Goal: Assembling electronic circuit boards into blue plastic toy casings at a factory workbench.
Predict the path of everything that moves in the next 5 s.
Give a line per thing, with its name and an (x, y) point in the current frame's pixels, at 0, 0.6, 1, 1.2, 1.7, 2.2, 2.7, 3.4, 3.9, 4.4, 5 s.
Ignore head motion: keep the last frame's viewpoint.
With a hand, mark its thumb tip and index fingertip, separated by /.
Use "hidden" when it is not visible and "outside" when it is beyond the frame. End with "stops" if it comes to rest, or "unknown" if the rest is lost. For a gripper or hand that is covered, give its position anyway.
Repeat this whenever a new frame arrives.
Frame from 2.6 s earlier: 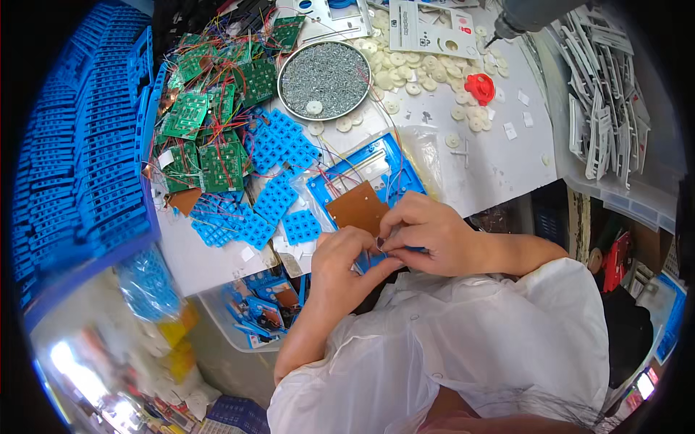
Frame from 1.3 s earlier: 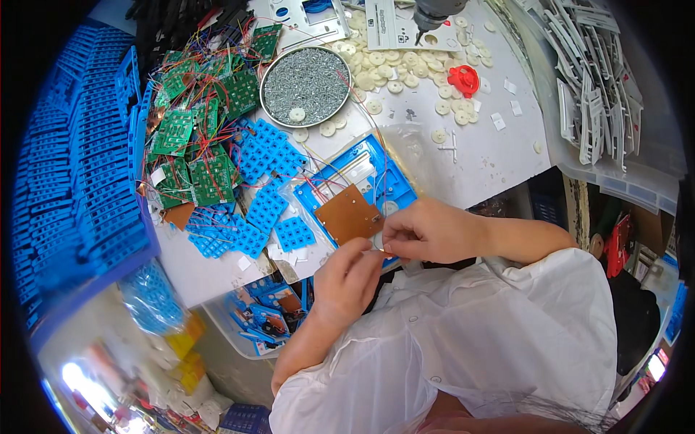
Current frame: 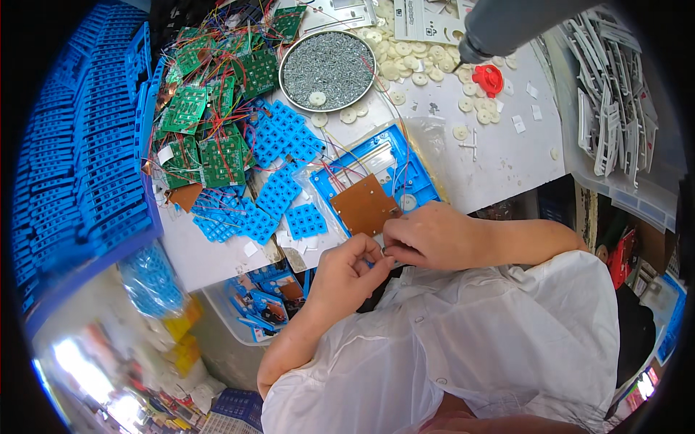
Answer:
left hand: (381, 261)/(377, 263) (377, 253)/(371, 246) (377, 249)/(370, 248) (377, 249)/(369, 250) (375, 250)/(369, 249) (374, 278)/(366, 268) (327, 255)/(344, 270) (343, 229)/(361, 241) (343, 230)/(358, 240) (354, 246)/(356, 246) (393, 243)/(384, 236)
right hand: (392, 257)/(399, 245) (393, 249)/(396, 238) (411, 263)/(397, 249) (409, 264)/(393, 248) (410, 266)/(388, 242) (407, 263)/(385, 237) (409, 268)/(377, 244) (407, 263)/(373, 247) (409, 259)/(378, 242) (418, 271)/(396, 245) (409, 240)/(401, 228)

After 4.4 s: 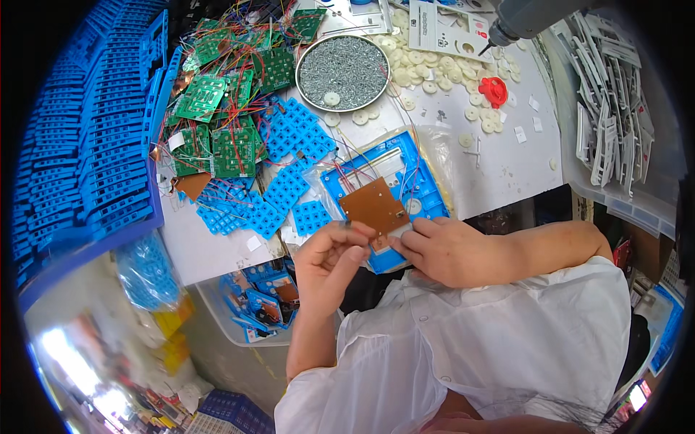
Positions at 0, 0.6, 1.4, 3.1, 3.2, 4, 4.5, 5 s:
left hand: (360, 242)/(362, 242) (398, 242)/(389, 234) (378, 272)/(382, 246) (424, 270)/(437, 242) (426, 267)/(440, 239) (375, 237)/(376, 224) (364, 231)/(373, 199) (369, 229)/(374, 198)
right hand: (419, 272)/(399, 246) (415, 238)/(409, 226) (450, 248)/(449, 241) (448, 238)/(448, 215) (446, 236)/(448, 210) (384, 188)/(380, 176) (367, 174)/(373, 168) (396, 226)/(391, 222)

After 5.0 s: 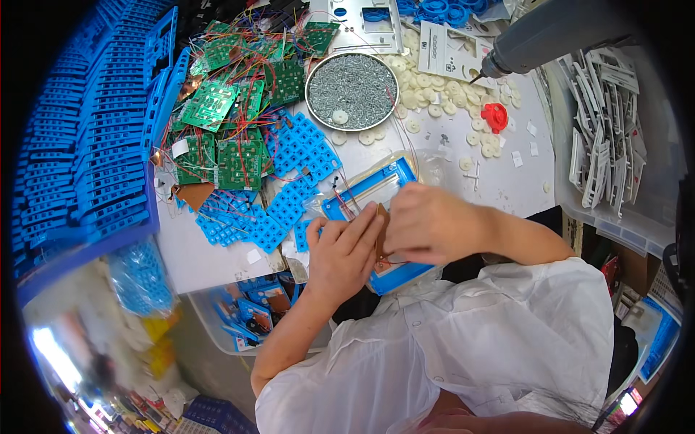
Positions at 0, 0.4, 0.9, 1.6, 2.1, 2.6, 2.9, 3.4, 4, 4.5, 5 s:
left hand: (369, 247)/(376, 217) (381, 263)/(378, 228) (374, 242)/(372, 229) (355, 212)/(354, 207) (368, 202)/(370, 192) (371, 207)/(375, 198) (372, 207)/(375, 198) (373, 207)/(375, 198) (371, 207)/(375, 199) (375, 214)/(378, 207) (381, 216)/(382, 206)
right hand: (398, 246)/(393, 242) (352, 179)/(341, 172) (398, 209)/(398, 203) (395, 205)/(394, 201) (405, 225)/(404, 216) (402, 221)/(404, 213) (400, 221)/(403, 211) (397, 212)/(401, 201) (414, 230)/(406, 212) (421, 222)/(410, 206) (414, 227)/(407, 212)

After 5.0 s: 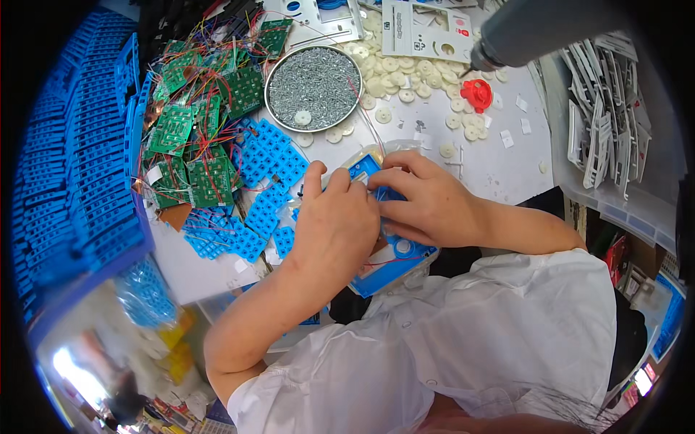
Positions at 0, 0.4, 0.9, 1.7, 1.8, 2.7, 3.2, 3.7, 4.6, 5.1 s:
blue plastic toy casing with wired brown circuit board: (368, 224) (366, 223) (366, 223) (361, 231) (363, 224) (359, 226) (361, 226) (361, 225) (356, 236) (358, 237)
left hand: (357, 217)/(358, 205) (351, 215)/(349, 206) (367, 219)/(360, 207) (354, 197)/(343, 193) (355, 200)/(343, 196) (347, 202)/(336, 203) (347, 227)/(349, 207) (351, 248)/(357, 231) (329, 200)/(322, 195) (342, 212)/(339, 204)
right hand: (394, 225)/(383, 211) (398, 223)/(385, 206) (404, 221)/(394, 209) (394, 230)/(374, 217) (391, 231)/(373, 216) (398, 230)/(373, 212) (400, 235)/(376, 213) (403, 239)/(376, 211) (355, 201)/(336, 184) (377, 201)/(334, 191)

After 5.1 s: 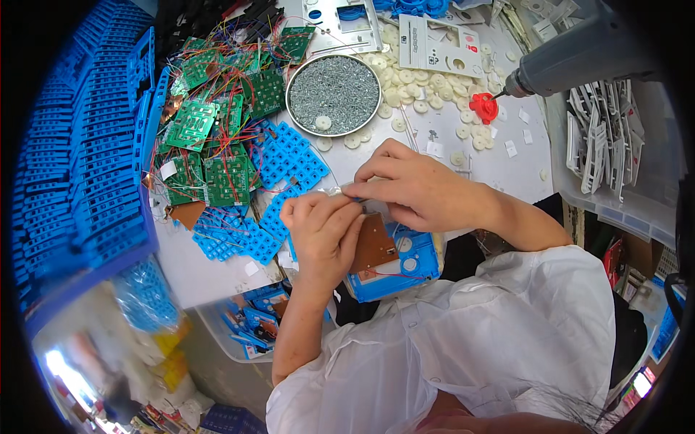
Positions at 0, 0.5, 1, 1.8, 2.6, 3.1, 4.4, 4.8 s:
long black plastic part: hidden hidden hidden hidden hidden (265, 14) (372, 248) (367, 245)
left hand: (358, 216)/(357, 207) (361, 219)/(361, 212) (363, 228)/(362, 221) (366, 227)/(363, 221) (363, 227)/(361, 221) (366, 228)/(364, 225) (347, 240)/(347, 233) (345, 244)/(344, 238)
right hand: (393, 205)/(354, 194) (407, 217)/(364, 204) (412, 104)/(382, 64) (309, 83)/(287, 69) (350, 169)/(330, 146) (282, 32)/(267, 18) (408, 252)/(384, 227) (399, 253)/(374, 224)

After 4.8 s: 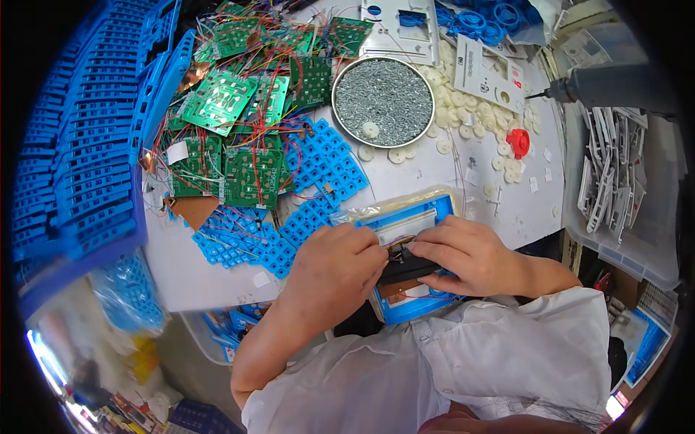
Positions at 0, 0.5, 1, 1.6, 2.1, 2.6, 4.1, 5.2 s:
left hand: (379, 265)/(381, 259) (368, 264)/(368, 262) (368, 268)/(365, 267) (370, 269)/(363, 266) (370, 266)/(365, 258) (371, 262)/(368, 256) (369, 264)/(367, 259) (366, 209)/(359, 207)
right hand: (430, 277)/(415, 248) (422, 276)/(401, 247) (420, 283)/(397, 259) (419, 285)/(396, 263) (417, 283)/(392, 259) (417, 283)/(393, 255) (414, 283)/(390, 263) (424, 277)/(395, 241)

